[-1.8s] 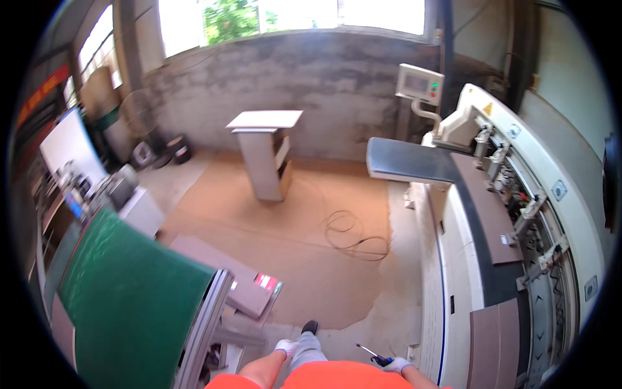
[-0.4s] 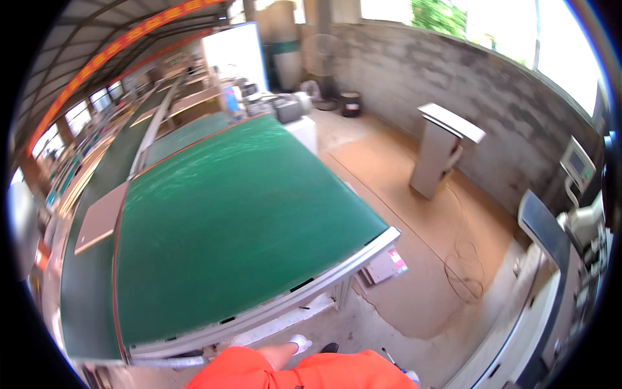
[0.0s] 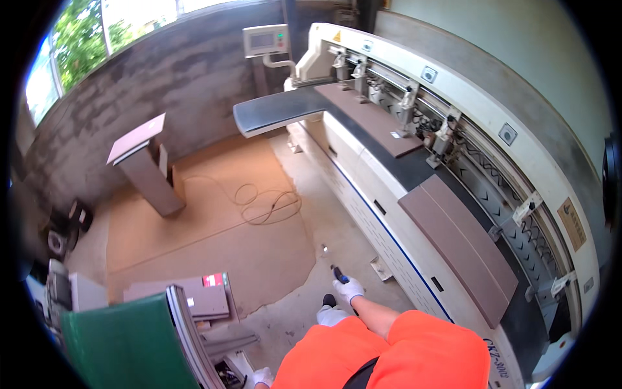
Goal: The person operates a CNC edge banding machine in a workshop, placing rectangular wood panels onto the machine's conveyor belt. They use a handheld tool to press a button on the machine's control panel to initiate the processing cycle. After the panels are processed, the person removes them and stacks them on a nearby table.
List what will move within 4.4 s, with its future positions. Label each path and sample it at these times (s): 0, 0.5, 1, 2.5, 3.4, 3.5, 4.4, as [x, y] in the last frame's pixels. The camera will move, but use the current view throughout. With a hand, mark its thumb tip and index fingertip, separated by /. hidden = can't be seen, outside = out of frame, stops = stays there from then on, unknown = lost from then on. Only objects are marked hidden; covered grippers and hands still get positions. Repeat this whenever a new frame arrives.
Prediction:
blue air blow gun with hose: [339, 274] [390, 224] [394, 219] [394, 181] [382, 176] [385, 177] [396, 165]
left hand: [267, 365]/[269, 368] [285, 307]/[284, 309] [278, 266]/[275, 270] [301, 215]/[298, 220] [291, 224]/[287, 229] stops
right hand: [336, 282]/[340, 282] [384, 230]/[384, 236] [383, 221]/[383, 226] [388, 182]/[387, 190] [377, 178]/[379, 188] [379, 179]/[381, 189] [390, 169]/[393, 178]

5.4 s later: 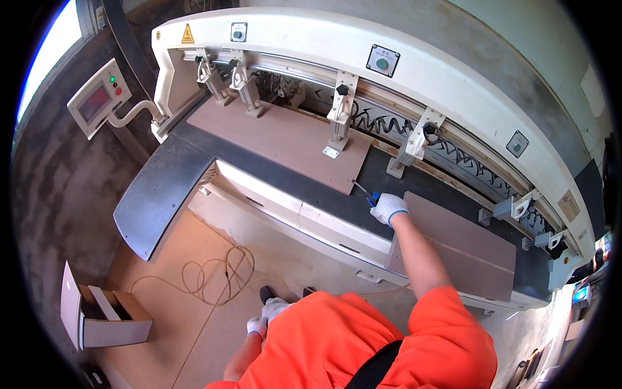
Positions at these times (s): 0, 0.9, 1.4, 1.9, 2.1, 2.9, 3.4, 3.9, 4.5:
blue air blow gun with hose: [372, 198] [353, 217] [283, 207] [225, 166] [223, 155] [223, 139] [252, 68] [252, 189] [266, 286]
long brown wood panel with white label: [280, 139] [269, 159] [225, 200] [197, 194] [194, 181] [190, 175] [191, 167] [189, 174] [177, 173]
left hand: [266, 317]/[265, 320] [287, 289]/[284, 287] [219, 296]/[221, 290] [148, 279]/[149, 276] [148, 257]/[147, 261] [148, 247]/[146, 252] [147, 245]/[143, 248] [148, 246]/[145, 251] [235, 300]/[237, 303]
right hand: [374, 210]/[380, 208] [369, 225]/[371, 223] [286, 220]/[292, 215] [222, 176]/[230, 168] [222, 168]/[230, 162] [219, 147]/[227, 149] [245, 76]/[259, 79] [245, 197]/[258, 203] [273, 298]/[279, 294]

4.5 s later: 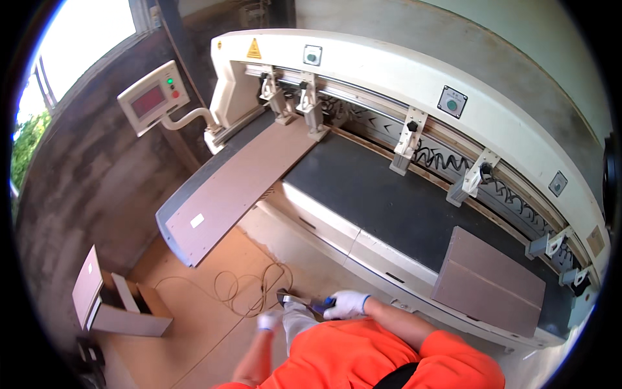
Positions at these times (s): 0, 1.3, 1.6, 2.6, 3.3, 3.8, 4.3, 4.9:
blue air blow gun with hose: [321, 305] [346, 384] outside [345, 363] [349, 266] [361, 277] [345, 239] [300, 225]
long brown wood panel with white label: [243, 182] [243, 182] [243, 182] [243, 182] [243, 182] [243, 182] [252, 183] [250, 193]
left hand: [278, 312]/[279, 315] outside outside outside [295, 365]/[298, 367] [217, 269]/[220, 275] [215, 255]/[221, 256] [229, 259]/[232, 259]
right hand: [326, 317]/[331, 314] [360, 383]/[357, 377] [363, 386]/[359, 380] [348, 370]/[353, 359] [345, 275]/[350, 276] [354, 284]/[359, 289] [335, 245]/[342, 251] [291, 227]/[295, 237]

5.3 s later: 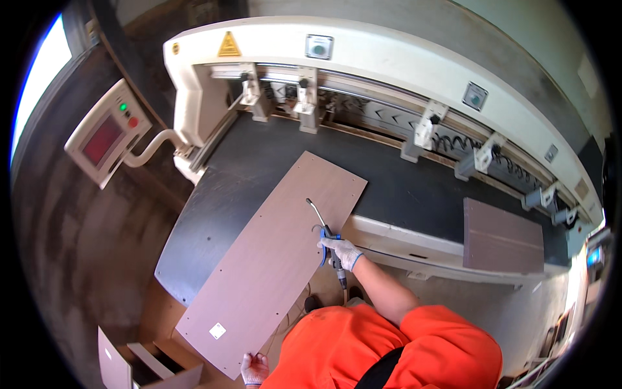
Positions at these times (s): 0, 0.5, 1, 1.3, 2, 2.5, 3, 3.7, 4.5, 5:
blue air blow gun with hose: [328, 234] [374, 224] [386, 196] [385, 187] [464, 153] [468, 150] [405, 293] [437, 324] [501, 278] [466, 327]
long brown wood panel with white label: [274, 255] [325, 195] [334, 163] [336, 157] [347, 159] stops
left hand: [245, 353]/[247, 353] [235, 227]/[226, 223] [313, 193]/[299, 169] [312, 185]/[300, 161] [282, 222]/[264, 202] [270, 257]/[251, 236] [321, 330]/[308, 324] [387, 355]/[383, 354] [395, 374]/[389, 371] [431, 371]/[425, 372]
right hand: [321, 239]/[322, 245] [367, 228]/[365, 233] [380, 195]/[377, 202] [379, 186]/[376, 194] [455, 155]/[455, 161] [458, 158]/[456, 167] [405, 301]/[403, 299] [438, 334]/[438, 332] [494, 282]/[494, 289] [469, 334]/[469, 328]

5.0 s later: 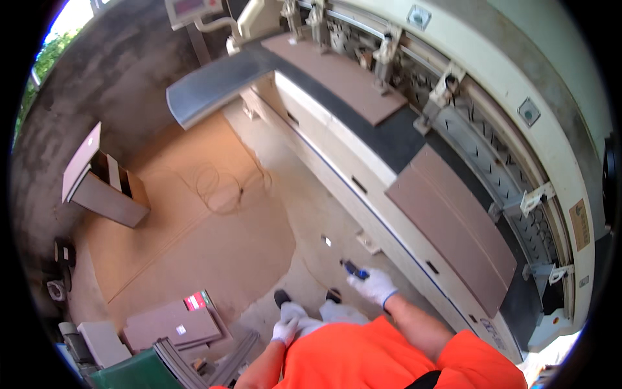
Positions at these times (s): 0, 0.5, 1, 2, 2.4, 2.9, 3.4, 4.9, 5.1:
blue air blow gun with hose: [354, 269] [322, 268] [362, 216] [399, 215] [352, 183] [346, 184] [318, 211] [300, 230] [340, 182]
left hand: [297, 320]/[294, 321] [244, 322]/[245, 324] [240, 295]/[240, 295] [284, 207]/[280, 210] [291, 177]/[288, 181] [248, 238]/[247, 244] [282, 301]/[282, 306] [297, 354]/[300, 356] [285, 351]/[285, 353]
right hand: [350, 279]/[359, 280] [317, 276]/[328, 279] [353, 223]/[357, 231] [387, 216]/[387, 227] [347, 186]/[352, 196] [341, 190]/[348, 198] [316, 223]/[326, 223] [297, 237]/[299, 238] [333, 186]/[337, 194]

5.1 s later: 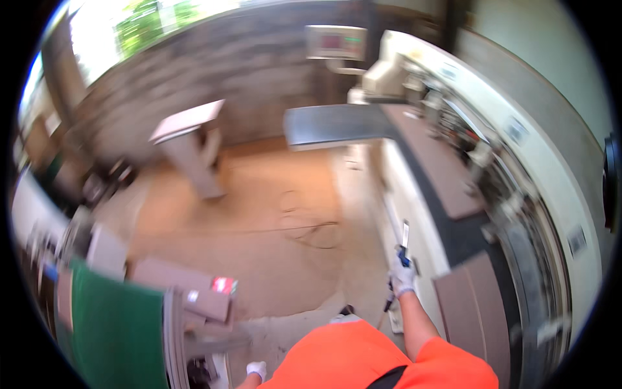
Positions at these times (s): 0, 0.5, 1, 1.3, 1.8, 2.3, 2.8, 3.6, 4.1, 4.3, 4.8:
blue air blow gun with hose: [402, 256] [428, 269] [417, 245] [414, 237] [421, 246] [455, 236] [460, 225] [431, 259] outside outside outside
long brown wood panel with white label: [435, 156] [435, 156] [435, 156] [435, 156] [435, 156] [435, 156] [437, 155] [414, 193] [438, 293] [457, 327] [474, 338]
left hand: [267, 363]/[265, 365] [325, 270]/[321, 272] [338, 242]/[335, 244] [315, 229]/[311, 232] [345, 240]/[342, 241] [328, 237]/[324, 239] [351, 229]/[347, 232] [403, 224]/[407, 234] [387, 191]/[390, 195] [406, 235]/[407, 238] [430, 279]/[429, 270]
right hand: [396, 257]/[395, 265] [422, 271]/[420, 281] [409, 247]/[407, 253] [405, 237]/[404, 243] [414, 244]/[412, 252] [452, 241]/[454, 246] [460, 234]/[460, 238] [428, 255]/[424, 258] [463, 388]/[461, 388] outside [473, 382]/[470, 385]

